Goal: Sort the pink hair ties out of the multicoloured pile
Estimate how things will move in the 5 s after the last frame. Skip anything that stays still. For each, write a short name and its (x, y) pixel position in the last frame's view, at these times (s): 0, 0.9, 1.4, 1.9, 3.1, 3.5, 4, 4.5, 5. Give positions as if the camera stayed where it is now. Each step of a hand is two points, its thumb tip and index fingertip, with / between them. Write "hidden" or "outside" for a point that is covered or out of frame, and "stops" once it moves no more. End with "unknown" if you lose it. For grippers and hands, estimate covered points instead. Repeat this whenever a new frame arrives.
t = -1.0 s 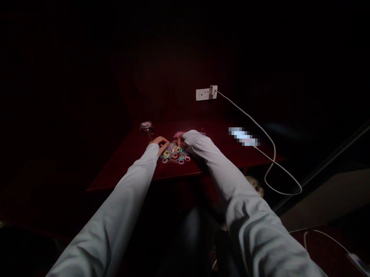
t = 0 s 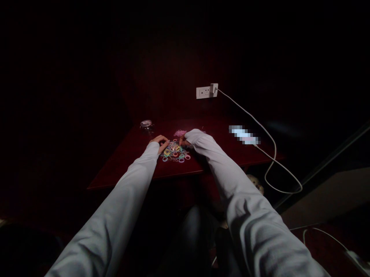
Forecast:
purple hair tie: hidden hidden hidden hidden (174, 142) (175, 141) (199, 132) hidden hidden

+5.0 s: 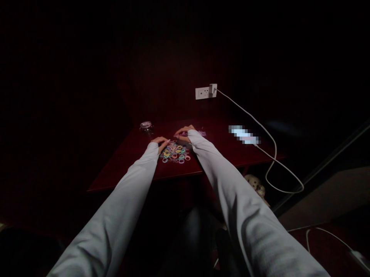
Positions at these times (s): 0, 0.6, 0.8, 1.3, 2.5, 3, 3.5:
right hand: (176, 137)/(175, 135) (172, 142)/(171, 142) (171, 141)/(171, 141) (172, 141)/(173, 141) (197, 120)/(198, 126) (199, 114)/(198, 123) (201, 119)/(198, 122)

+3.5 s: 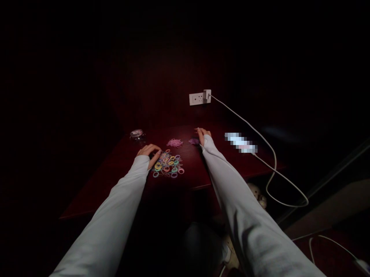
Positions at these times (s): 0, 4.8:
left hand: (159, 150)/(161, 152) (160, 158)/(164, 158)
right hand: (194, 128)/(192, 130) (181, 163)/(182, 163)

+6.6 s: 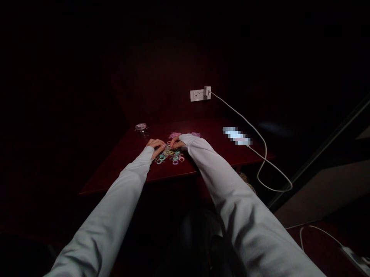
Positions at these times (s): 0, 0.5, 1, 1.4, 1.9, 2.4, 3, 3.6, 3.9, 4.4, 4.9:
purple hair tie: hidden hidden hidden hidden (167, 147) (166, 147) (166, 143) (188, 110) hidden hidden hidden
left hand: (165, 145)/(165, 150) (166, 146)/(166, 150) (165, 145)/(165, 149) (165, 146)/(165, 148) (165, 145)/(165, 147) (165, 145)/(165, 147) (163, 143)/(164, 143) (160, 144)/(163, 143) (159, 144)/(162, 144) (161, 145)/(164, 145) (160, 147)/(165, 147)

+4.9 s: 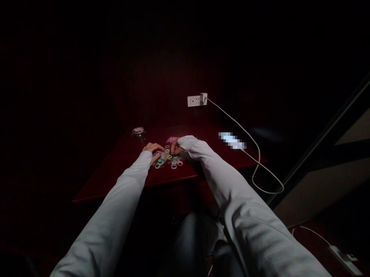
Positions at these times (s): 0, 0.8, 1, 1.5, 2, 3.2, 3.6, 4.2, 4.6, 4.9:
purple hair tie: hidden hidden hidden hidden hidden (167, 147) (165, 149) (186, 138) hidden hidden
right hand: (176, 155)/(173, 154) (176, 157)/(173, 156) (176, 157)/(173, 154) (176, 156)/(173, 154) (177, 154)/(175, 152) (172, 149)/(169, 148) (168, 150)/(168, 150) (187, 139)/(186, 139) (196, 140)/(195, 141) (196, 140)/(197, 139)

